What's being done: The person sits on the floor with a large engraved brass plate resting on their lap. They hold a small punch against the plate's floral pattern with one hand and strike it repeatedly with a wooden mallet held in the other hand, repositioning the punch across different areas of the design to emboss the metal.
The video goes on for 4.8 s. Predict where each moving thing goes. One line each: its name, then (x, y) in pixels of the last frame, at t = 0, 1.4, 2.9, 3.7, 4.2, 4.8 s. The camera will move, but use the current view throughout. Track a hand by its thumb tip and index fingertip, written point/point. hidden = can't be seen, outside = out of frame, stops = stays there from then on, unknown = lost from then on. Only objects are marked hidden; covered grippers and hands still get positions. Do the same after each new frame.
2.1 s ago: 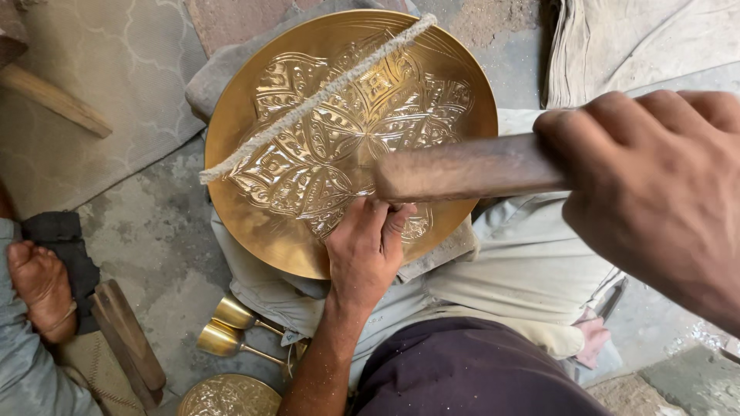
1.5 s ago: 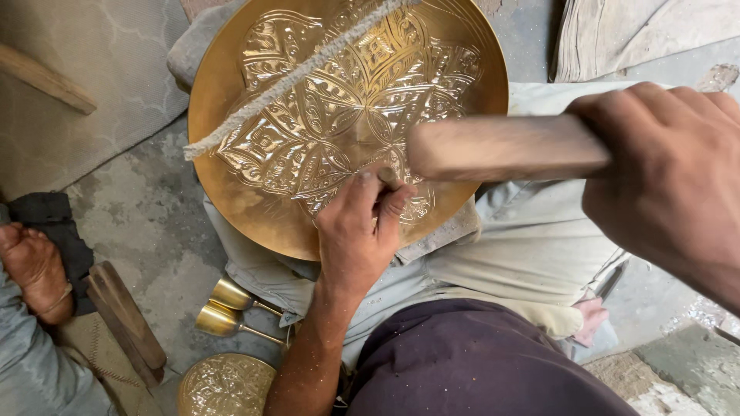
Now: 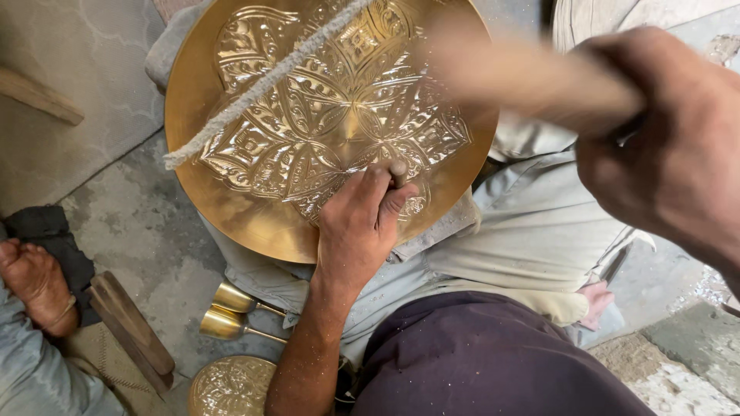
wooden mallet stick: (590, 95) (579, 130) (608, 104) (608, 70) (602, 65) (560, 124)
right hand: (590, 119)/(584, 58) (579, 135)/(567, 97) (580, 126)/(581, 72) (573, 115)/(586, 41) (577, 127)/(568, 73) (591, 122)/(565, 90)

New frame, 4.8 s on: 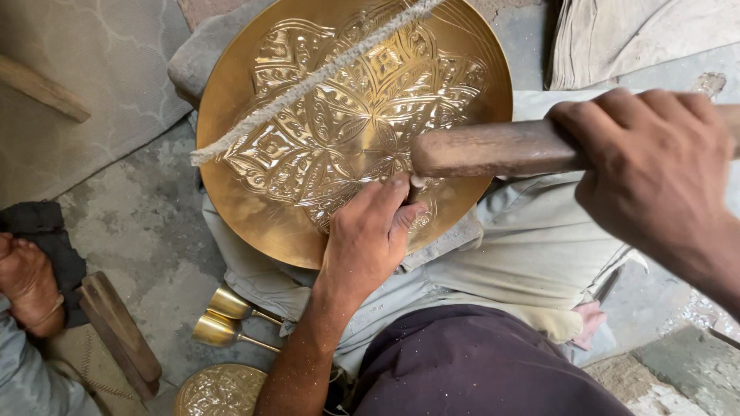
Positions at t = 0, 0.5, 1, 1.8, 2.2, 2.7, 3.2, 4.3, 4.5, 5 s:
wooden mallet stick: (567, 144) (566, 94) (597, 74) (572, 169) (640, 187) (632, 97) (537, 95) (529, 124) (572, 80) (552, 130)
small metal punch: (414, 187) (398, 189) (397, 189) (399, 196) (292, 278) (389, 202) (392, 195) (398, 195) (402, 195) (402, 206)
left hand: (420, 206)/(407, 180) (413, 204)/(395, 182) (412, 204)/(396, 182) (408, 210)/(395, 187) (314, 275)/(295, 263) (407, 210)/(390, 193) (409, 208)/(394, 190) (412, 210)/(397, 197) (412, 211)/(397, 194) (413, 212)/(400, 192)
right hand: (595, 144)/(572, 113) (536, 132)/(524, 104) (559, 132)/(559, 76) (604, 174)/(580, 144) (606, 216)/(634, 197) (576, 160)/(617, 113) (548, 97)/(532, 75) (549, 119)/(537, 107) (552, 141)/(536, 112) (555, 128)/(547, 116)

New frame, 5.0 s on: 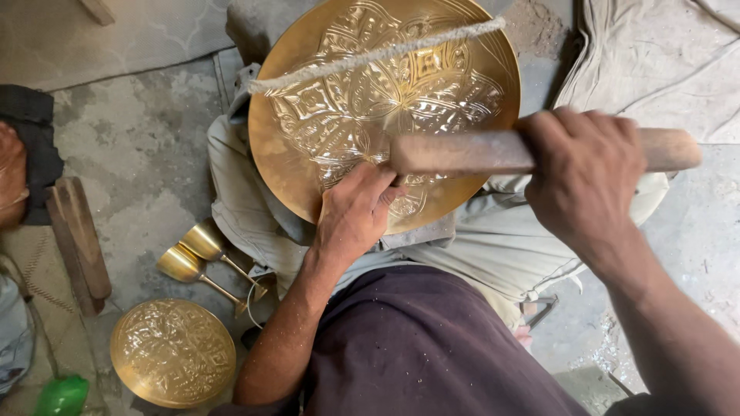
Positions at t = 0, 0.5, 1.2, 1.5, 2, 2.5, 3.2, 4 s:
wooden mallet stick: (532, 151) (529, 170) (586, 120) (530, 153) (553, 172) (620, 202) (560, 146) (456, 187)
small metal punch: (397, 180) (398, 181) (390, 177) (387, 179) (330, 185) (311, 194) (418, 167) hidden
left hand: (403, 188)/(398, 168) (404, 189)/(401, 172) (398, 193)/(390, 170) (398, 191)/(388, 175) (352, 188)/(346, 183) (333, 197)/(311, 177) (417, 181)/(419, 157) (388, 210)/(383, 208)
right hand: (534, 151)/(532, 139) (540, 163)/(539, 147) (529, 168)/(533, 144) (542, 148)/(535, 130) (568, 173)/(561, 151) (566, 231)/(595, 206) (573, 147)/(567, 117) (485, 157)/(462, 143)

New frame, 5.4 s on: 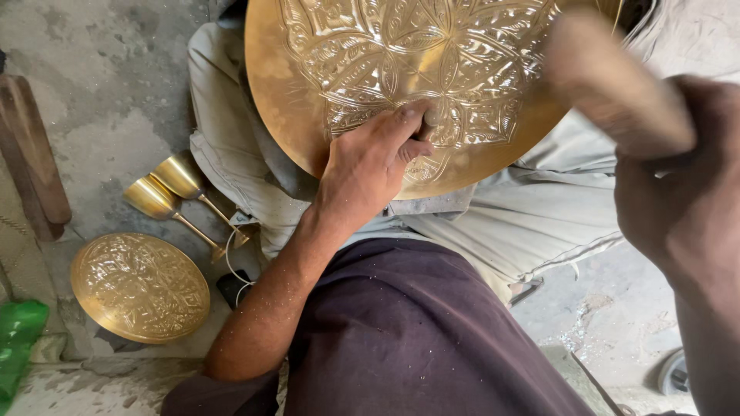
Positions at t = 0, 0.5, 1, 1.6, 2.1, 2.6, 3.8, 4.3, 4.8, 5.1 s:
wooden mallet stick: (630, 104) (587, 107) (571, 97) (494, 141) (526, 121) (596, 208) (579, 176) (545, 224) (546, 250) (542, 245)
small metal punch: (427, 124) (421, 127) (413, 126) (374, 173) (391, 150) (465, 160) (439, 136) (458, 166) (464, 181) (411, 146)
left hand: (432, 145)/(432, 106) (431, 145)/(419, 118) (418, 144)/(412, 125) (396, 166)/(376, 172) (413, 160)/(401, 150) (441, 152)/(465, 150) (434, 146)/(445, 125) (433, 159)/(468, 159) (433, 162)/(459, 174) (408, 155)/(419, 133)
right hand: (629, 138)/(661, 101) (603, 93)/(601, 71) (605, 108)/(595, 64) (549, 134)/(525, 84) (574, 130)/(557, 102) (563, 229)/(591, 211) (598, 179)/(608, 151) (543, 234)/(577, 215) (524, 261)/(556, 244) (523, 260)/(549, 243)

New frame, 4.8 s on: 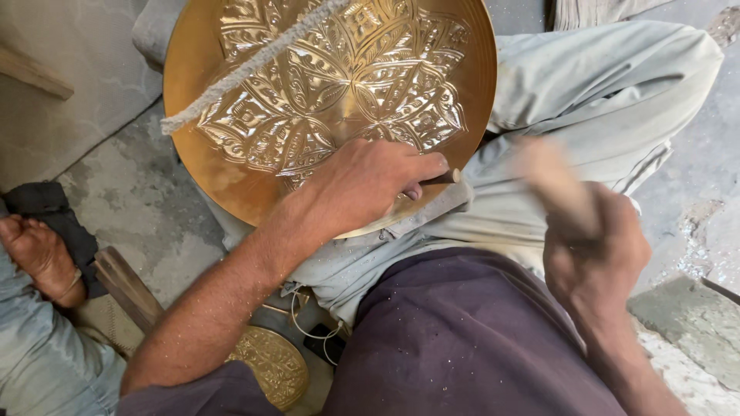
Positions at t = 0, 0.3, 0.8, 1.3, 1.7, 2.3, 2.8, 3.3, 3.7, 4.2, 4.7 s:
wooden mallet stick: (569, 202) (572, 194) (580, 165) (588, 133) (547, 62) outside (555, 15) (552, 39) (545, 101) (550, 121) (551, 146)
small metal punch: (442, 178) (367, 178) (303, 247) (364, 148) (366, 158) (373, 148) (373, 153) (376, 151) (384, 158) (392, 158) (396, 162)
left hand: (405, 175)/(434, 174) (371, 185)/(366, 164) (325, 250)/(313, 233) (386, 162)/(365, 139) (381, 162)/(373, 159) (388, 159)/(378, 147) (388, 163)/(376, 149) (388, 163)/(380, 146) (394, 163)/(382, 156) (400, 165)/(387, 156) (379, 175)/(396, 151)
right hand: (551, 223)/(575, 192) (560, 218)/(580, 188) (556, 190)/(586, 165) (547, 181)/(588, 130) (532, 56)/(511, 11) (537, 67)/(536, 0) (546, 78)/(545, 17) (553, 91)/(538, 32) (560, 96)/(536, 64) (565, 122)/(544, 81) (561, 151)/(548, 111)

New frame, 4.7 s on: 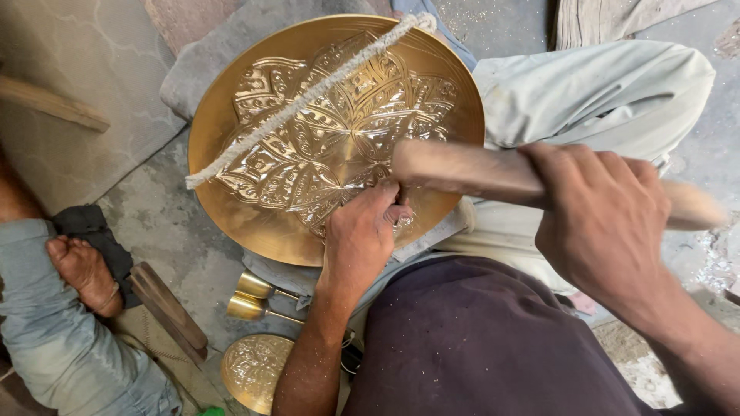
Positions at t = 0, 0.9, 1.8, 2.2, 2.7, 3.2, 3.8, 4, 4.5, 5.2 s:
wooden mallet stick: (543, 181) (497, 132) (345, 194) (334, 176) (338, 166) (329, 180) (430, 137) (510, 108) (575, 84) (629, 219)
small metal punch: (400, 194) (346, 220) (365, 225) (360, 223) (358, 227) (366, 221) (330, 231) (363, 201) (344, 209) (477, 184)
left hand: (385, 206)/(399, 184) (364, 211)/(356, 209) (379, 211)/(370, 217) (382, 214)/(369, 221) (377, 220)/(370, 220) (388, 214)/(378, 218) (353, 227)/(337, 221) (386, 209)/(366, 199) (364, 210)/(341, 199) (453, 188)/(485, 178)
right hand: (553, 186)/(540, 150) (541, 116)/(502, 88) (356, 158)/(310, 144) (386, 153)/(323, 151) (394, 150)/(354, 142) (403, 163)/(333, 151) (500, 124)/(437, 98) (569, 93)/(519, 70) (597, 99)/(598, 50) (577, 252)/(613, 240)

